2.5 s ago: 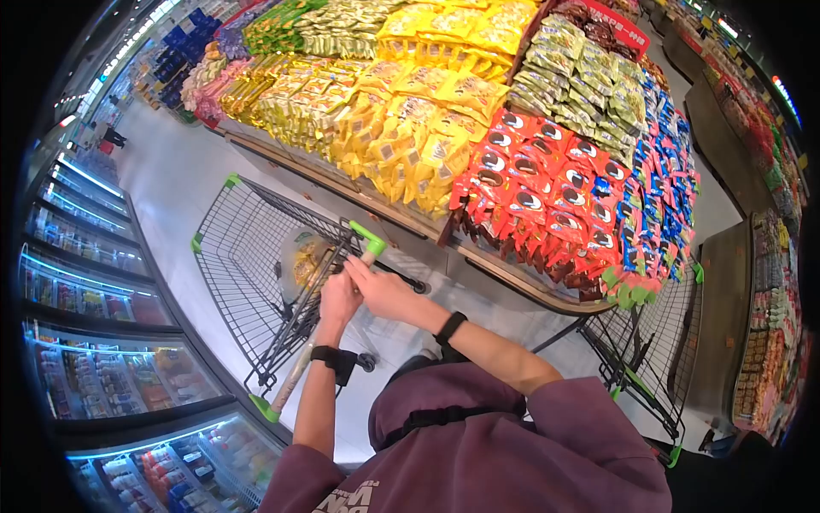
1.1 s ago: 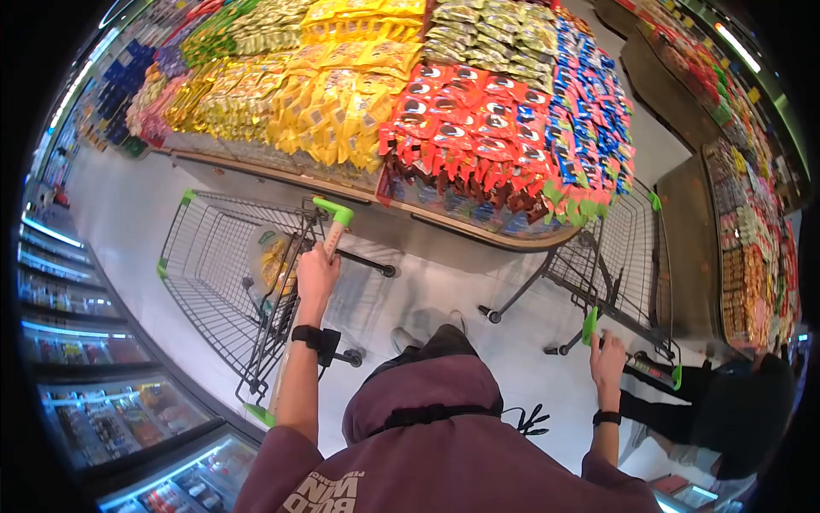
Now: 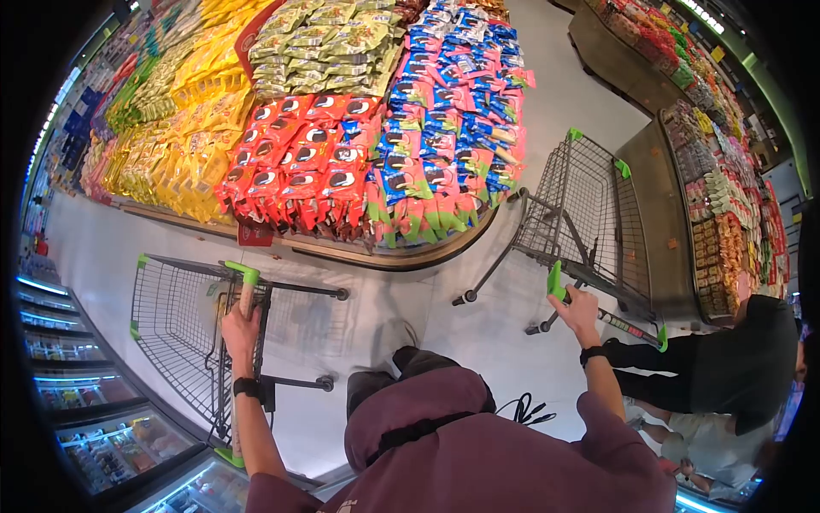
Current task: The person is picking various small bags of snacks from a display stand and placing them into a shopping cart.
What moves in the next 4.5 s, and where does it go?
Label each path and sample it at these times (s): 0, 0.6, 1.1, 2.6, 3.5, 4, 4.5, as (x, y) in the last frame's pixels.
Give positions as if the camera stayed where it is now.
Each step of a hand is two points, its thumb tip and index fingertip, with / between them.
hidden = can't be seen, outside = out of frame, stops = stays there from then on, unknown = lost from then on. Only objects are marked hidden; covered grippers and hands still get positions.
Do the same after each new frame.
shopping cart with a bag of yellow snacks: (199, 340) (227, 354) (265, 338) (301, 335) (310, 362) (302, 376) (298, 356)
empty shopping cart: (589, 231) (624, 228) (653, 201) (655, 173) (646, 171) stops
left hand: (256, 309)/(243, 312) (289, 310)/(276, 323) (312, 297)/(310, 320) (365, 280)/(361, 308) (393, 306)/(393, 320) (410, 317)/(413, 329) (409, 313)/(416, 328)
right hand: (549, 298)/(568, 299) (598, 270)/(610, 271) (626, 228)/(636, 231) (668, 209)/(674, 215) (440, 306)/(418, 299) (421, 316)/(413, 315) (423, 313)/(406, 308)

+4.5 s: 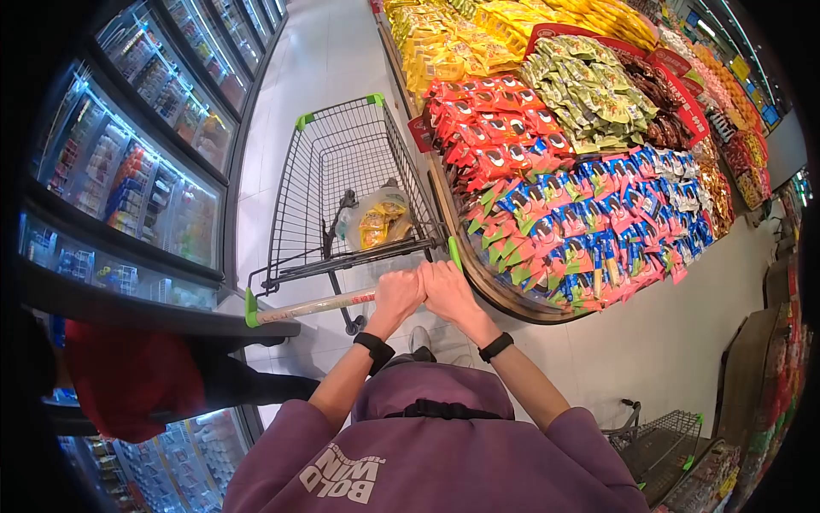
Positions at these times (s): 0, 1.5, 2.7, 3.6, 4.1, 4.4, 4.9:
shopping cart with a bag of yellow snacks: (346, 199) (359, 184) (381, 166) stops
red cookie packet: hidden hidden (502, 116) (493, 120) (524, 98) (572, 177) (584, 193)
left hand: (422, 272)/(412, 287) (426, 263)/(417, 272) (511, 123)/(495, 118) (504, 141)/(489, 110) (540, 113)/(525, 80) (580, 187)/(569, 151) (576, 192)/(575, 178)
right hand: (428, 284)/(426, 266) (428, 278)/(430, 262) (581, 266)/(582, 250) (568, 238)/(566, 229) (580, 216)/(581, 205) (582, 193)/(578, 186) (598, 198)/(591, 197)

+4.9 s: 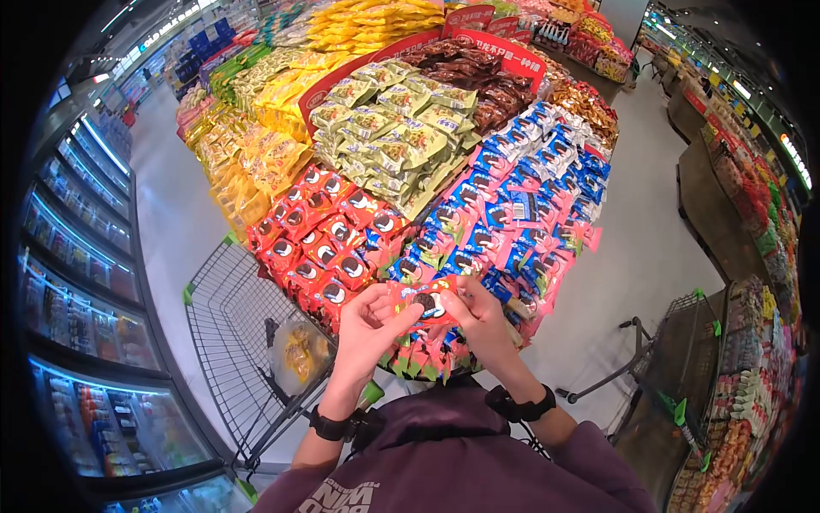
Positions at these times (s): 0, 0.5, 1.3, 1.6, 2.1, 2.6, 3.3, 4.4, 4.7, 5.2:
red cookie packet: (427, 301) (417, 302) (407, 308) (410, 309) (406, 319) (415, 320) (410, 313) (412, 331) stops
left hand: (416, 309)/(409, 288) (414, 314)/(403, 290) (394, 313)/(398, 306) (389, 310)/(404, 317) (383, 316)/(392, 318) (379, 314)/(393, 327) (375, 312)/(384, 334) (379, 318)/(382, 319) stops
right hand: (444, 295)/(439, 292) (437, 310)/(435, 293) (429, 314)/(433, 291) (431, 315)/(434, 292) (437, 319)/(433, 311) (446, 312)/(447, 311) (439, 321)/(434, 298) (445, 317)/(445, 324) stops

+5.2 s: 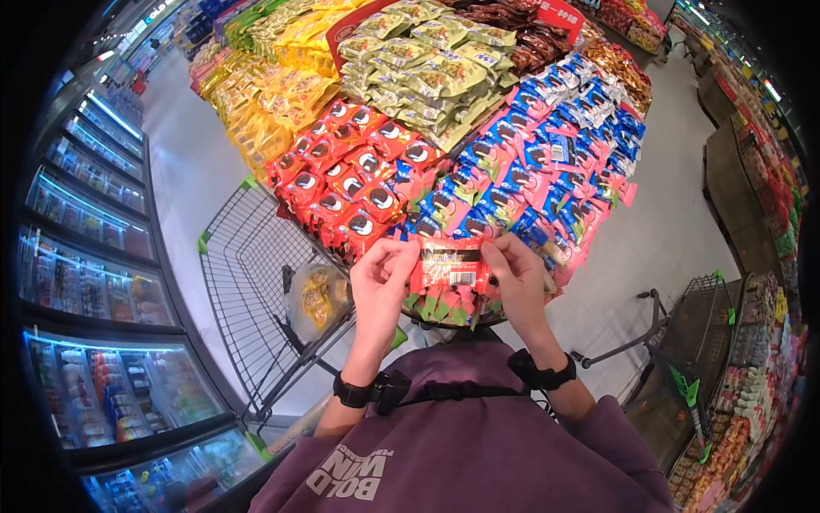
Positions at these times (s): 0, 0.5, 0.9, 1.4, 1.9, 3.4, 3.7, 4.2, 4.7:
left hand: (411, 246)/(415, 249) (412, 250)/(412, 247) (411, 256)/(413, 247) (416, 255)/(417, 248) (418, 257)/(417, 246) (451, 280)/(427, 241) (456, 283)/(437, 249) (453, 282)/(434, 245) (461, 289)/(447, 255)
right hand: (485, 247)/(483, 258) (483, 256)/(482, 257) (484, 264)/(476, 252) (483, 261)/(477, 247) (487, 255)/(482, 250) (469, 273)/(483, 249) (470, 276)/(477, 241) (462, 287)/(471, 258) (459, 296)/(459, 263)

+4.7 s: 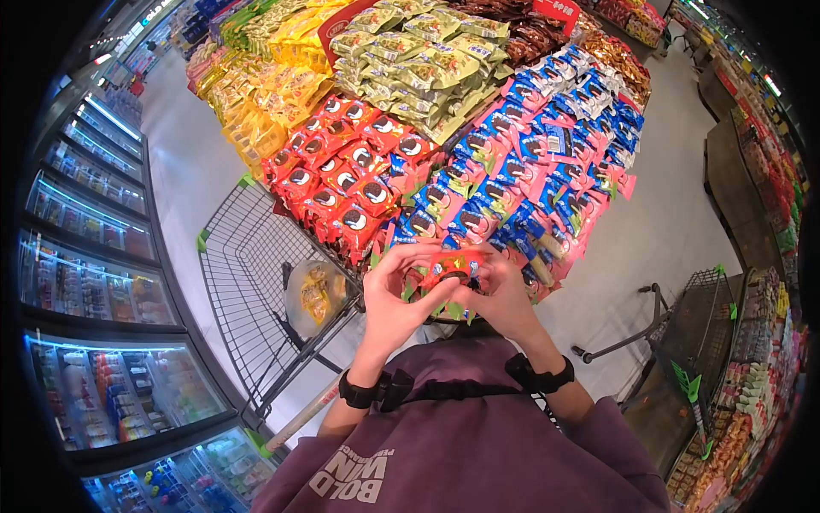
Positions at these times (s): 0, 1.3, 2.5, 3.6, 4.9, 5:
red cookie packet: (451, 269) (446, 268) (487, 300) (384, 288) (323, 280) (323, 281)
left hand: (454, 282)/(438, 248) (444, 279)/(424, 236) (486, 310)/(471, 270) (389, 291)/(366, 255) (333, 290)/(329, 268) (334, 291)/(328, 269)
right hand: (452, 290)/(452, 256) (447, 293)/(454, 254) (493, 318)/(503, 287) (389, 306)/(388, 267) (336, 299)/(325, 264) (336, 301)/(325, 265)

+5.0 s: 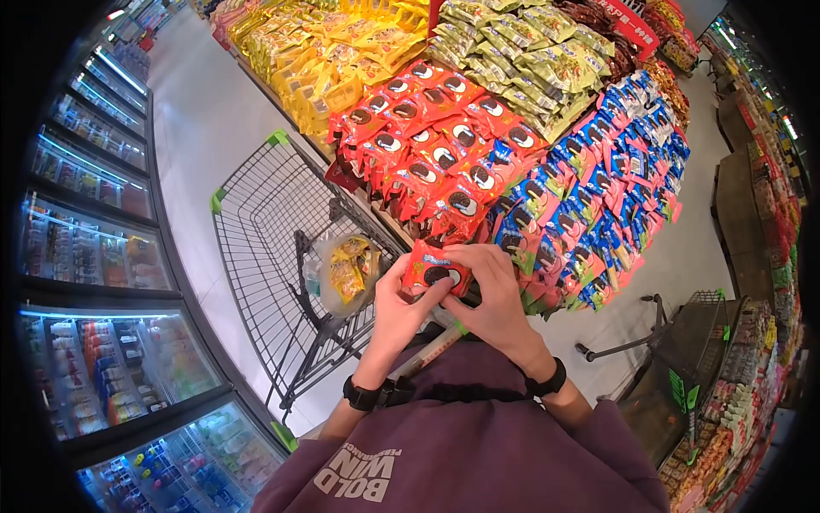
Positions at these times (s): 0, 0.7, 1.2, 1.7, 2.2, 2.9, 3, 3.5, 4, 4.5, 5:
red cookie packet: (437, 271) (425, 286) (411, 287) (419, 271) (459, 207) (481, 185) (483, 174) (457, 127) (441, 139) (453, 144) (453, 144)
red cookie packet: (521, 137) (492, 115) (492, 117) (500, 149) (527, 209) (534, 213) (532, 213) (537, 217) (523, 220) (521, 218) (498, 224)
left hand: (448, 283)/(440, 257) (436, 293)/(425, 268) (419, 292)/(408, 270) (422, 272)/(413, 249) (472, 211)/(454, 186) (486, 187)/(463, 153) (486, 173)/(465, 143) (462, 127)/(450, 100) (448, 144)/(438, 124) (499, 184)/(496, 176) (497, 213)/(492, 199)
right hand: (448, 294)/(451, 255) (486, 126)/(494, 106) (486, 118)/(495, 101) (499, 164)/(519, 137) (527, 234)/(551, 204) (528, 238)/(557, 206) (525, 237)/(553, 206) (533, 241)/(559, 212) (522, 244)/(546, 212) (525, 243)/(548, 209) (535, 222)/(529, 223)

